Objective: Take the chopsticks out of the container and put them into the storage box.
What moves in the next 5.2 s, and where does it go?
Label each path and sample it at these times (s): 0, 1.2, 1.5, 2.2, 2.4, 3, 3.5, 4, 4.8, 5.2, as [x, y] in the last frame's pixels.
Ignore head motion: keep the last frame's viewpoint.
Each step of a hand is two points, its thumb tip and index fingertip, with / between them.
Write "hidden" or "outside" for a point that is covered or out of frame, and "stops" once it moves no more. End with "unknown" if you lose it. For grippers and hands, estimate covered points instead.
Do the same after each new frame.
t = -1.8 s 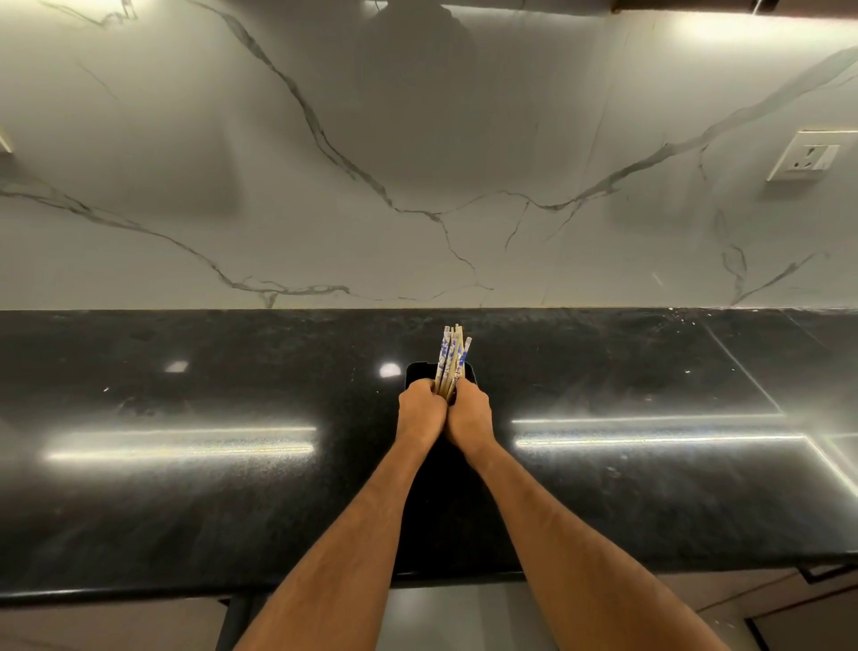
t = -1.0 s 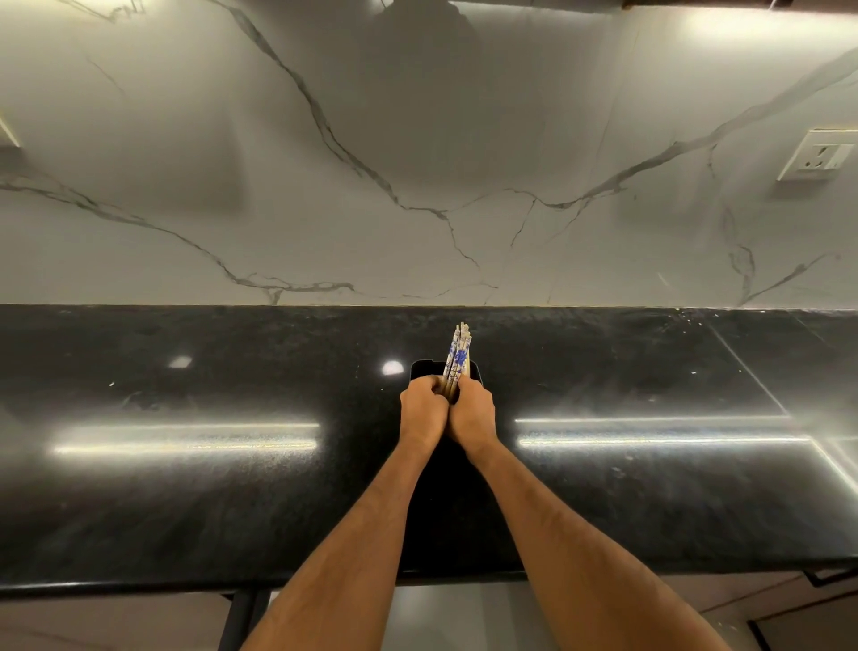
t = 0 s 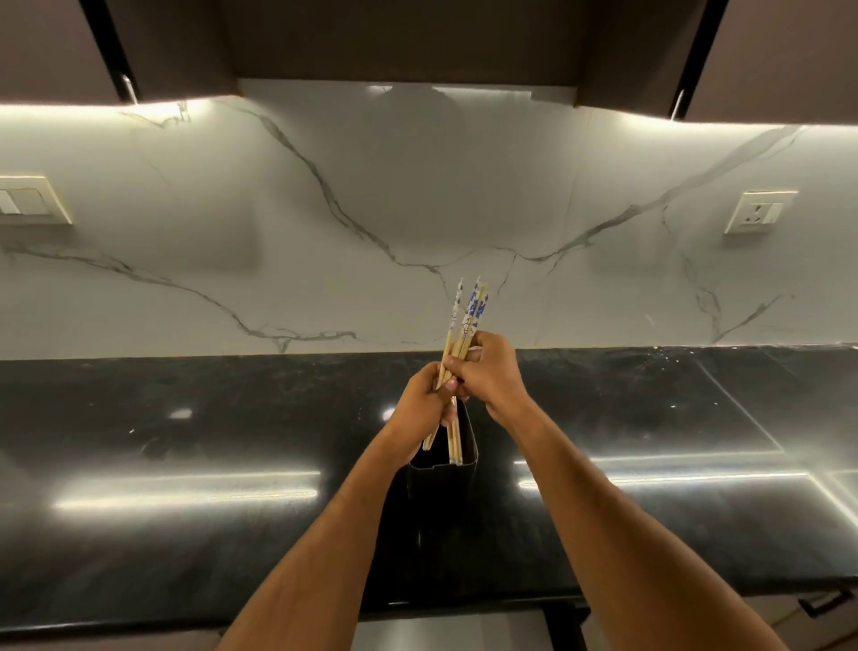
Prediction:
bunch of blue-patterned wooden chopsticks: [453, 369] [410, 522] [405, 492] [385, 460] [367, 452] [417, 515] [441, 523] [454, 536] [435, 570] [431, 622]
left hand: [452, 380]/[462, 379] [414, 534]/[434, 530] [412, 495]/[428, 488] [394, 459]/[406, 450] [378, 453]/[391, 447] [420, 525]/[437, 521] [446, 540]/[463, 531] [458, 534]/[475, 542] [445, 580]/[458, 583] [434, 639]/[442, 641]
right hand: [448, 360]/[450, 355] [518, 357]/[524, 357] [464, 425]/[458, 429] [378, 517]/[385, 458] [378, 532]/[390, 459] [436, 465]/[461, 379] [463, 460]/[478, 398] [488, 465]/[495, 423] [469, 489]/[479, 457] [473, 558]/[485, 521]

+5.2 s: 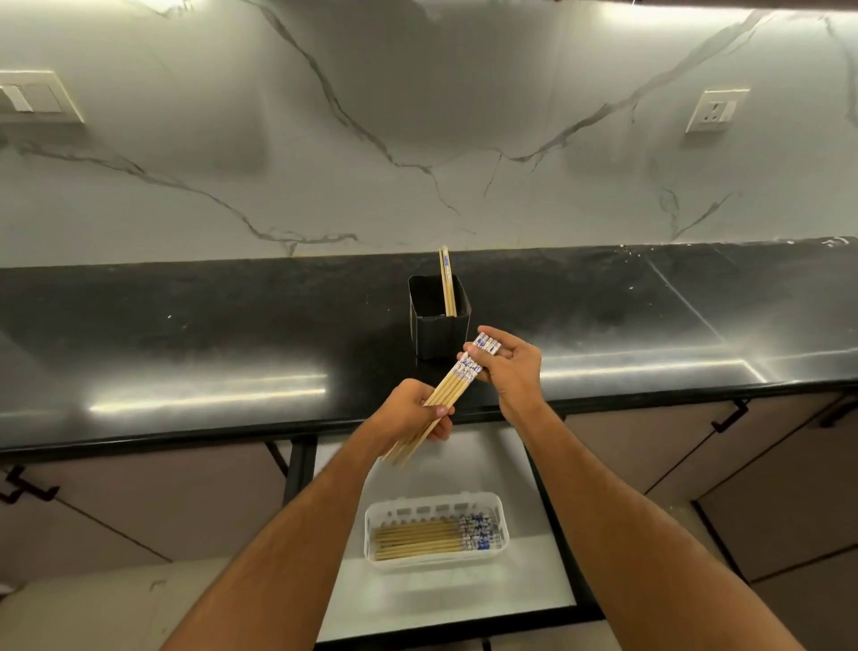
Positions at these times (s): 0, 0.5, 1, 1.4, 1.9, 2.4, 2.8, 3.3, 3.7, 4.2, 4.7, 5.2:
bunch of blue-patterned wooden chopsticks: [442, 397] [429, 482] [434, 513] [431, 515] [433, 519] [433, 520] hidden hidden hidden hidden hidden hidden
left hand: [445, 408]/[450, 411] [425, 493]/[430, 487] [407, 534]/[422, 512] [408, 537]/[414, 509] [407, 540]/[413, 512] [414, 530]/[414, 504] [356, 506]/[366, 508] [362, 504]/[376, 515] [362, 505]/[377, 515] [370, 510]/[375, 516] [368, 510]/[376, 518] [395, 433]/[381, 414]
right hand: [471, 352]/[479, 332] [455, 479]/[449, 467] [472, 516]/[462, 508] [459, 527]/[457, 511] [463, 528]/[459, 517] [461, 525]/[459, 513] [520, 483]/[509, 497] [501, 481]/[493, 504] [497, 483]/[491, 506] [490, 485]/[487, 506] [487, 486]/[486, 505] [476, 434]/[493, 407]

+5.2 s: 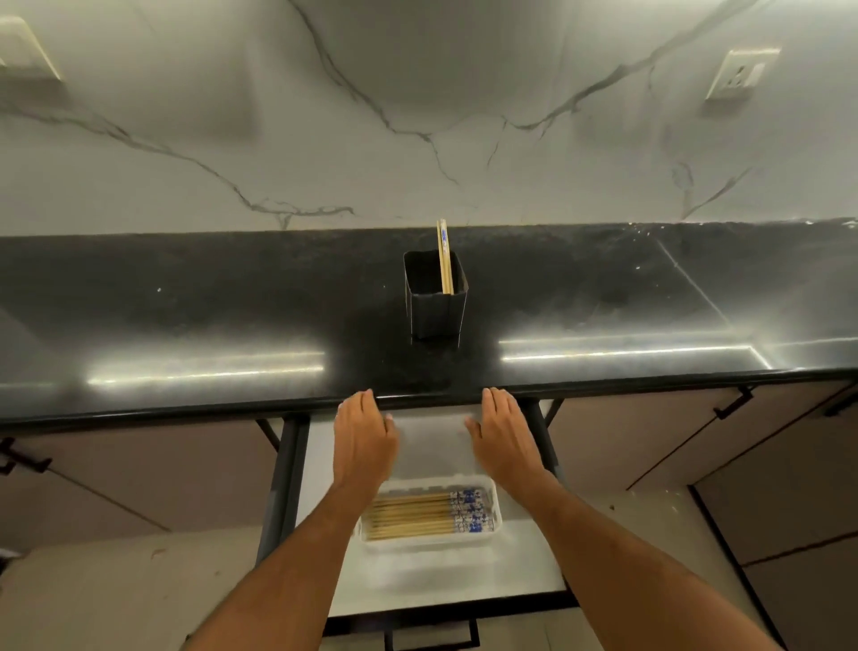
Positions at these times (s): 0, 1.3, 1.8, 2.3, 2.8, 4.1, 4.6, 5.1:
bunch of blue-patterned wooden chopsticks: [446, 270] [446, 270] [448, 261] [447, 262] [455, 243] [399, 235] [405, 208] [416, 210]
left hand: [385, 414]/[371, 394] [441, 244]/[439, 239] [445, 247]/[447, 246] [446, 249]/[446, 246] [448, 242]/[447, 236] [394, 220]/[402, 225] [405, 194]/[417, 197] [417, 197]/[423, 197]
right hand: [468, 417]/[488, 389] [444, 234]/[455, 221] [449, 245]/[442, 239] [442, 242]/[444, 233] [448, 220]/[449, 212] [484, 160]/[486, 149] [458, 244]/[457, 232] [468, 237]/[456, 243]

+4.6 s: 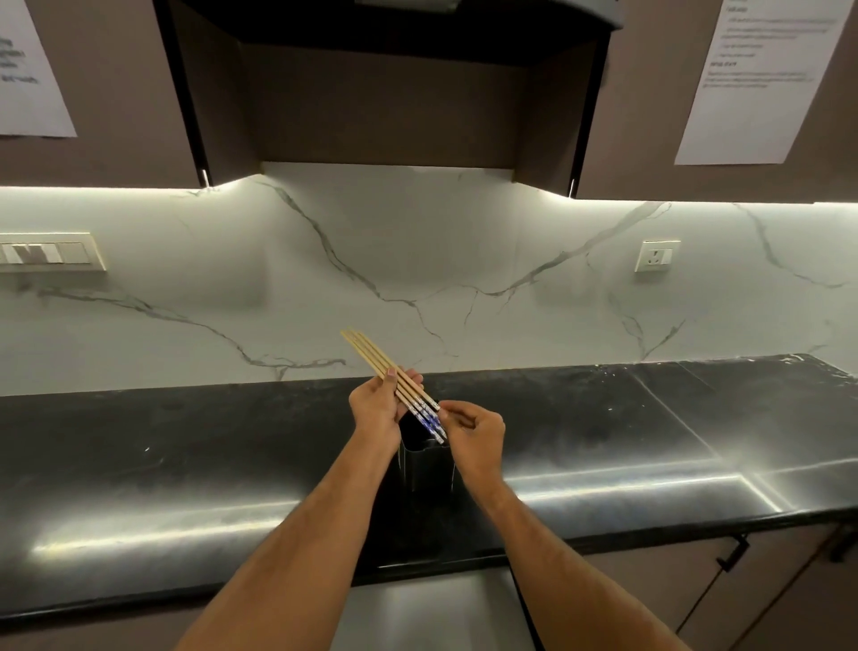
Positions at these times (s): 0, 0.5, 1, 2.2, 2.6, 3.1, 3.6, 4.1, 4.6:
bunch of blue-patterned wooden chopsticks: [394, 384] [405, 384] [413, 390] [396, 430] [378, 526] [409, 630] outside stops
left hand: [395, 372]/[405, 374] [405, 373]/[410, 371] [412, 383]/[418, 380] [381, 443]/[385, 449] [366, 533]/[366, 525] [381, 640]/[383, 633] outside outside outside
right hand: [441, 415]/[440, 404] [450, 408]/[439, 412] [467, 416]/[428, 424] [422, 458]/[423, 455] [422, 526]/[420, 522] [460, 619]/[452, 621] outside outside outside

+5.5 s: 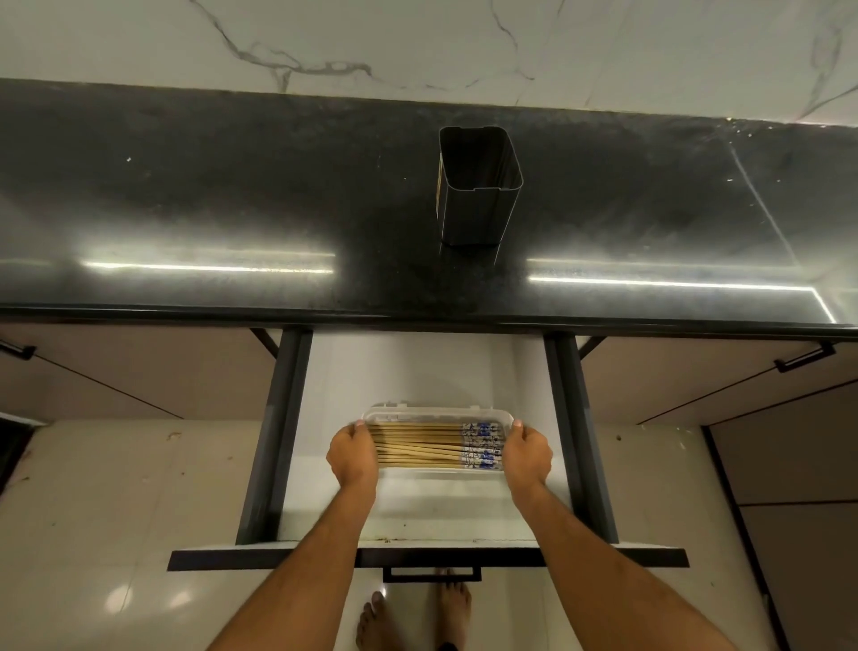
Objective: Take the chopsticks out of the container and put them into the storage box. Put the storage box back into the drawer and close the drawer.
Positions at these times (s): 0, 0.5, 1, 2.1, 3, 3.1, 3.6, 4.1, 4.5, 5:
white drawer with dark frame: [429, 444] [429, 444] [429, 444] [432, 441] [431, 434] [432, 428] [430, 386] [431, 352] [427, 352] [426, 344]
left hand: [357, 422]/[371, 431] [356, 422]/[373, 434] [363, 423]/[371, 428] [407, 609]/[413, 598] [413, 587]/[428, 549] [424, 601]/[432, 575] [416, 504]/[423, 478] [426, 398]/[426, 386] [421, 365]/[423, 360] [415, 386]/[416, 365]
right hand: [520, 422]/[506, 435] [508, 426]/[503, 435] [504, 424]/[509, 430] [451, 633]/[442, 592] outside/[439, 606] outside/[438, 592] [457, 536]/[440, 491] [440, 403]/[437, 390] [449, 387]/[441, 367] [440, 380]/[433, 357]

